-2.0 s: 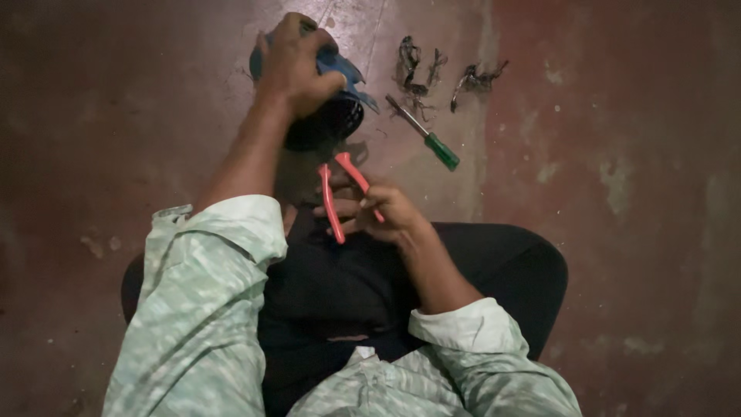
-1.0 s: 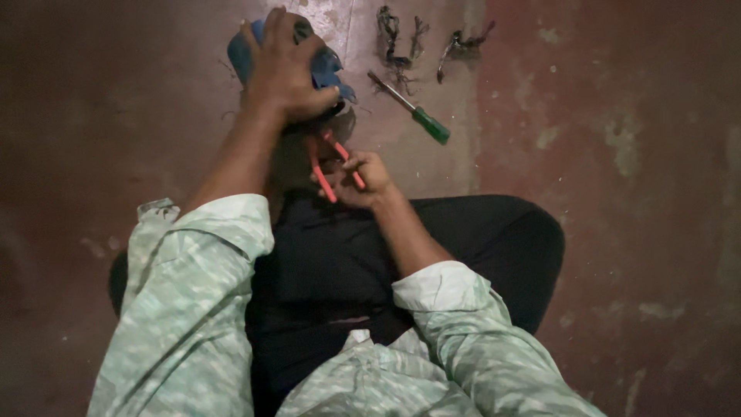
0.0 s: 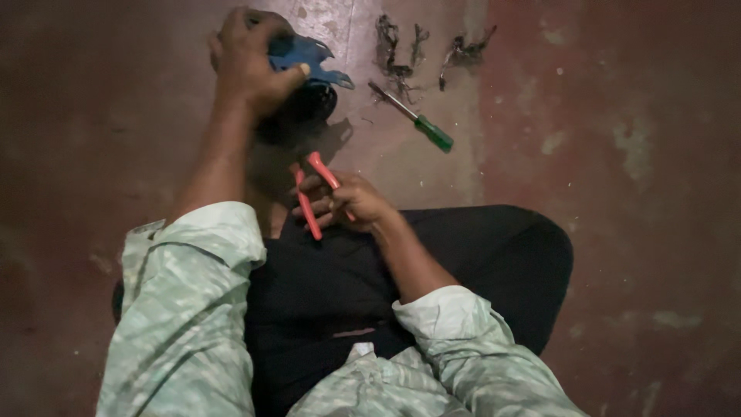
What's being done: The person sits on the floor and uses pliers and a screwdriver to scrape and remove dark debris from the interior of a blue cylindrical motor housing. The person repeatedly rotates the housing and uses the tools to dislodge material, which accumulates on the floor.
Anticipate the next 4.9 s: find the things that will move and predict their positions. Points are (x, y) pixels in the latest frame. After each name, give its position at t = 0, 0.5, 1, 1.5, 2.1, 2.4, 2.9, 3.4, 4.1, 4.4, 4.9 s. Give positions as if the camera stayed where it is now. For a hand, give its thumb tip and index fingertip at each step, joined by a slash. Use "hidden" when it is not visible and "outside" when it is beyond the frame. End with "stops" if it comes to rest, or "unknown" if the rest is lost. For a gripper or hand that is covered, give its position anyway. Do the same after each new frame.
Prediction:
blue cylindrical motor housing: (285, 79) (289, 78) (283, 76) (272, 75) (265, 70) (260, 69) (265, 57) (275, 49) (270, 36) (268, 33) (273, 40)
red-handled pliers: (311, 180) (321, 162) (317, 162) (298, 154) (289, 147) (283, 147) (290, 135) (310, 125) (321, 144) (323, 131) (309, 122)
left hand: (305, 73)/(287, 35) (316, 77)/(296, 37) (311, 79)/(291, 36) (305, 89)/(285, 41) (300, 89)/(278, 35) (296, 91)/(266, 33) (304, 76)/(276, 20) (325, 71)/(297, 14) (279, 23)/outside (265, 11)/outside (284, 32)/outside
right hand: (335, 202)/(303, 181) (343, 181)/(311, 167) (315, 181)/(292, 155) (296, 177)/(301, 163) (307, 161)/(282, 131) (296, 155)/(270, 130) (285, 151)/(288, 136) (311, 155)/(306, 126) (350, 163)/(316, 149) (352, 152)/(316, 139) (333, 139)/(298, 126)

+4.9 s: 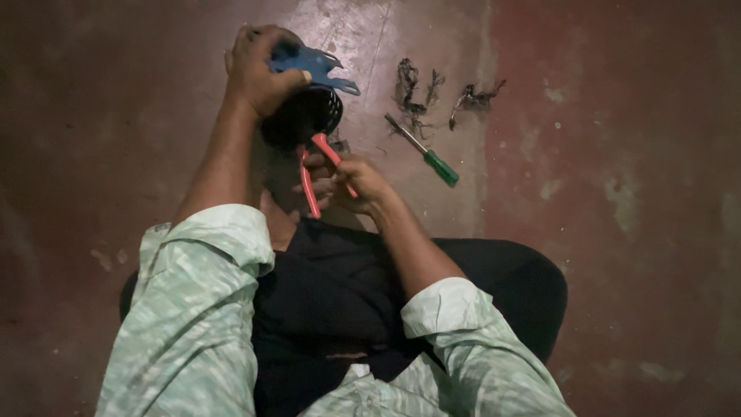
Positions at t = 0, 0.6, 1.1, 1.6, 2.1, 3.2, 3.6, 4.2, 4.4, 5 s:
red-handled pliers: (317, 159) (305, 161) (306, 155) (314, 187) (329, 173) (318, 171) (314, 183) (319, 171) (319, 168) (314, 174)
left hand: (306, 80)/(293, 47) (321, 99)/(308, 57) (325, 112)/(314, 65) (319, 97)/(309, 54) (326, 91)/(318, 53) (314, 94)/(303, 52) (311, 90)/(301, 49) (316, 95)/(306, 53) (315, 95)/(305, 51) (277, 64)/(276, 44)
right hand: (337, 176)/(306, 161) (316, 167)/(291, 144) (293, 172)/(289, 134) (321, 195)/(309, 179) (353, 185)/(319, 170) (318, 183)/(302, 168) (332, 200)/(305, 180) (340, 187)/(306, 169) (336, 184)/(308, 167) (307, 194)/(306, 192)

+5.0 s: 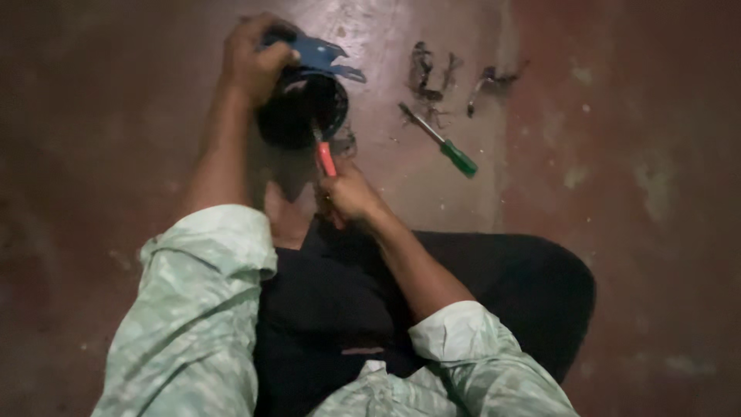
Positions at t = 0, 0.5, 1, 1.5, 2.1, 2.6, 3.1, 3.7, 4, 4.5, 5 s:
red-handled pliers: (328, 166) (321, 160) (326, 176) (319, 161) (308, 147) (341, 180) (340, 176) (341, 166) (332, 166) (334, 167) (330, 174)
left hand: (287, 52)/(286, 30) (291, 48)/(293, 29) (291, 68)/(289, 39) (296, 70)/(289, 39) (306, 69)/(303, 42) (311, 72)/(307, 45) stops
right hand: (321, 186)/(320, 184) (318, 186)/(326, 147) (341, 186)/(313, 173) (339, 173)/(306, 158) (307, 161)/(310, 143) (347, 196)/(332, 182) (366, 190)/(331, 175) (358, 174)/(327, 161) (331, 193)/(329, 175) (332, 192)/(325, 170) (344, 193)/(318, 166)

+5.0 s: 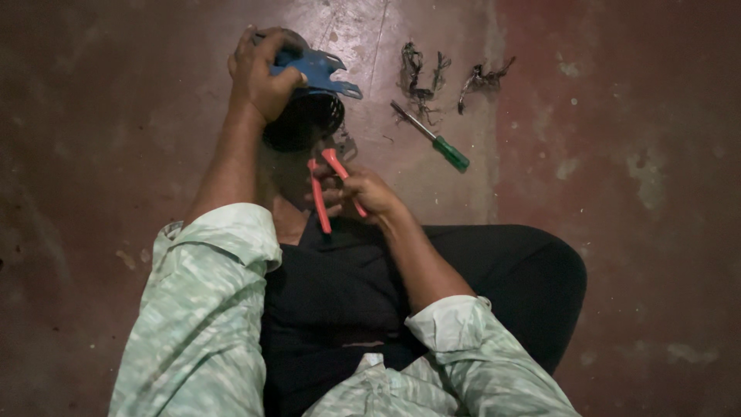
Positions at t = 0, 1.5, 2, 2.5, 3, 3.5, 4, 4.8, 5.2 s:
red-handled pliers: (326, 175) (316, 175) (307, 163) (303, 155) (321, 153) (365, 178) (415, 166) (409, 172) (405, 174)
left hand: (301, 77)/(297, 49) (265, 61)/(276, 40) (281, 67)/(283, 45) (287, 71)/(287, 49) (323, 92)/(318, 58) (327, 113)/(314, 52) (309, 67)/(293, 56) (297, 135)/(270, 45) (297, 100)/(303, 51)
right hand: (342, 193)/(314, 167) (324, 189)/(303, 168) (323, 173)/(295, 153) (301, 169)/(299, 155) (311, 172)/(304, 140) (372, 204)/(366, 181) (428, 193)/(421, 174) (425, 190)/(419, 179) (416, 190)/(411, 180)

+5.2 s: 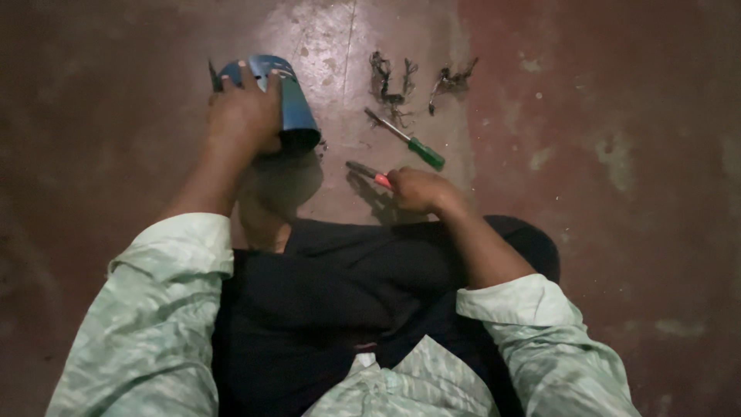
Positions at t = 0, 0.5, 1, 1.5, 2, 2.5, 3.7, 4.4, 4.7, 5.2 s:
blue cylindrical motor housing: (271, 105) (276, 121) (289, 112) (297, 112) (293, 114) stops
red-handled pliers: (384, 181) (386, 171) (371, 177) (357, 152) (369, 151) (396, 141) (370, 167) stops
green-handled screwdriver: (405, 138) (405, 138) (405, 138) (405, 138) (405, 138) (405, 138) (433, 134) (374, 166) (357, 160) (352, 160)
left hand: (270, 116)/(271, 69) (255, 90)/(264, 77) (281, 75)/(280, 73) (294, 75)/(292, 71) (282, 74)/(281, 73) (291, 86)/(283, 76) (298, 85)/(288, 76) (290, 82)/(275, 74) (292, 83)/(278, 75) (291, 86)/(276, 80)
right hand: (396, 195)/(391, 185) (406, 196)/(393, 181) (396, 198)/(370, 177) (360, 166)/(357, 156) (382, 169)/(376, 162) (417, 162)/(392, 144) (427, 138)/(428, 125) (365, 171)/(365, 154) (364, 172)/(353, 156) (371, 176)/(350, 159)

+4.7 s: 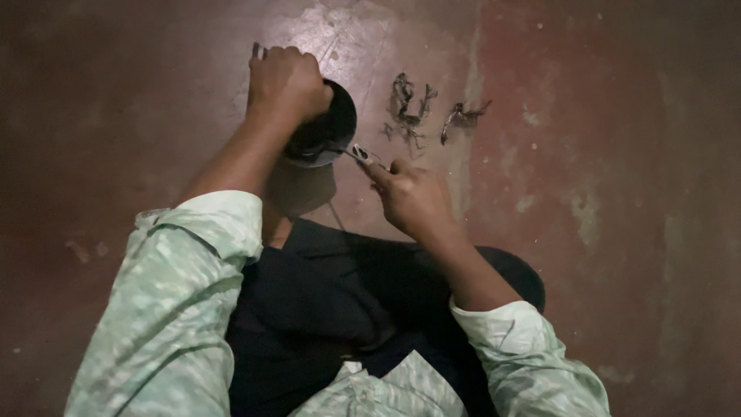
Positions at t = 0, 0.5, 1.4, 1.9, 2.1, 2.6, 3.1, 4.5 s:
blue cylindrical motor housing: (308, 118) (305, 116) (309, 112) (290, 114) (291, 117) (296, 117) stops
red-handled pliers: (380, 178) (380, 178) (380, 178) (380, 178) (380, 178) (379, 181) (354, 222) (329, 192)
green-handled screwdriver: (373, 173) (369, 172) (358, 179) (426, 165) (414, 166) (397, 174) stops
left hand: (319, 86)/(305, 75) (316, 89)/(301, 79) (327, 84)/(316, 71) (290, 83)/(286, 70) (293, 86)/(286, 75) (306, 87)/(298, 79) (302, 84)/(296, 78) (315, 96)/(310, 94)
right hand: (376, 185)/(367, 168) (382, 189)/(364, 169) (360, 192)/(365, 182) (422, 179)/(429, 169) (397, 181)/(411, 163) (372, 190)/(391, 178) (362, 239)/(349, 226) (321, 219)/(331, 199)

